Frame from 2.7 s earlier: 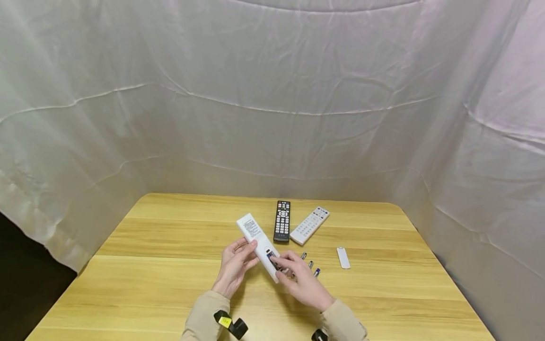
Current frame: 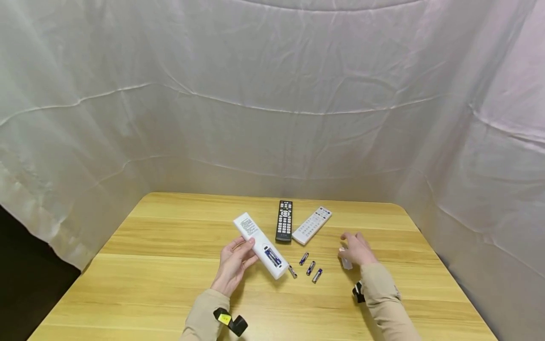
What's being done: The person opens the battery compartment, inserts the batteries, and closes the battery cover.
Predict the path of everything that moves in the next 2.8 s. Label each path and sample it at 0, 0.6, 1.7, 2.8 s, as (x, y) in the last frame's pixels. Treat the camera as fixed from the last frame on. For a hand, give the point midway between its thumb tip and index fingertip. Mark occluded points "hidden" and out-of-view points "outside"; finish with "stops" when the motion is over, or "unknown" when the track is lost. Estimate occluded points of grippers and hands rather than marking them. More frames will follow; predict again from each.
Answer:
white battery cover: (345, 260) (347, 260) (346, 252) (304, 245)
right hand: (342, 247) (344, 250) (346, 240) (303, 239)

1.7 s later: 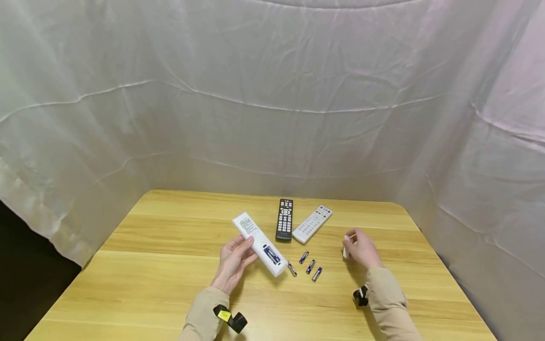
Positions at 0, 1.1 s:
white battery cover: (346, 251) (303, 244)
right hand: (346, 239) (303, 238)

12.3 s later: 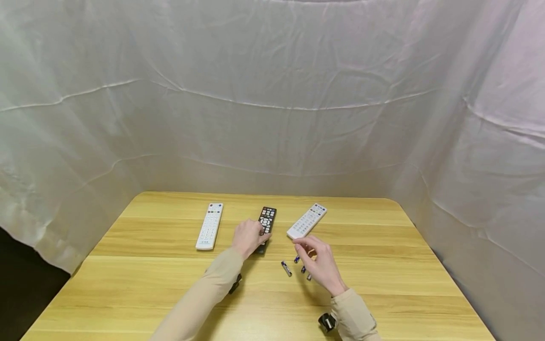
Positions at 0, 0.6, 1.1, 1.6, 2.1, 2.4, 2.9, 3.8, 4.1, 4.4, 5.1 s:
black remote control: (266, 228) (259, 234) (256, 240) (253, 241) (250, 243) (251, 240) (252, 242) (261, 250) (262, 252) (264, 254) (266, 255)
left hand: (268, 237) (262, 240) (261, 242) (257, 241) (255, 236) (252, 232) (252, 233) (258, 243) (258, 245) (260, 245) (263, 244)
right hand: (296, 245) (297, 245) (298, 245) (298, 245) (298, 245) (298, 245) (298, 245) (296, 248) (295, 249) (291, 255) (277, 261)

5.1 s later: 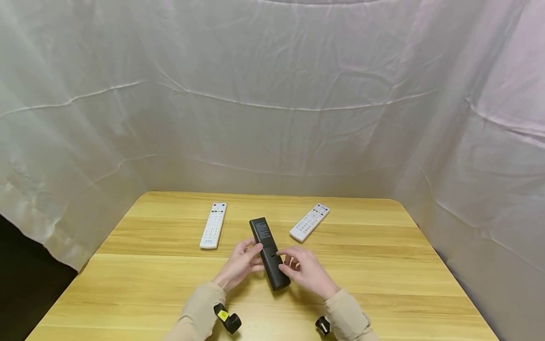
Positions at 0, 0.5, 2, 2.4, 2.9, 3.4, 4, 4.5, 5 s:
black battery cover: (276, 269) (275, 268) (277, 264) (277, 263) (276, 262) (277, 263) (278, 261) (287, 257) (301, 257)
right hand: (280, 260) (275, 260) (274, 262) (275, 262) (275, 263) (277, 262) (278, 261) (286, 257) (301, 254)

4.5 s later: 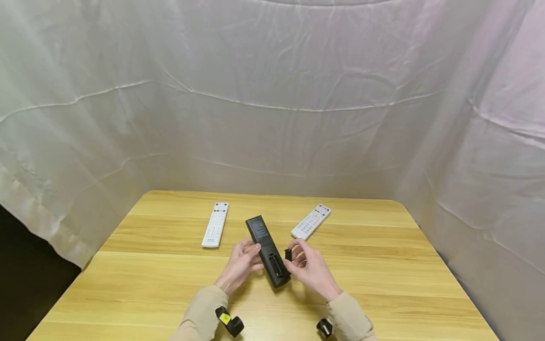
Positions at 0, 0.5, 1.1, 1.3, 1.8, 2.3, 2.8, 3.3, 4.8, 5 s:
black battery cover: (289, 257) (302, 257) (321, 249) (325, 248) (344, 248) stops
right hand: (288, 257) (302, 254) (321, 243) (326, 242) (343, 242) (346, 246) (347, 248) (340, 246) (313, 271) (313, 271)

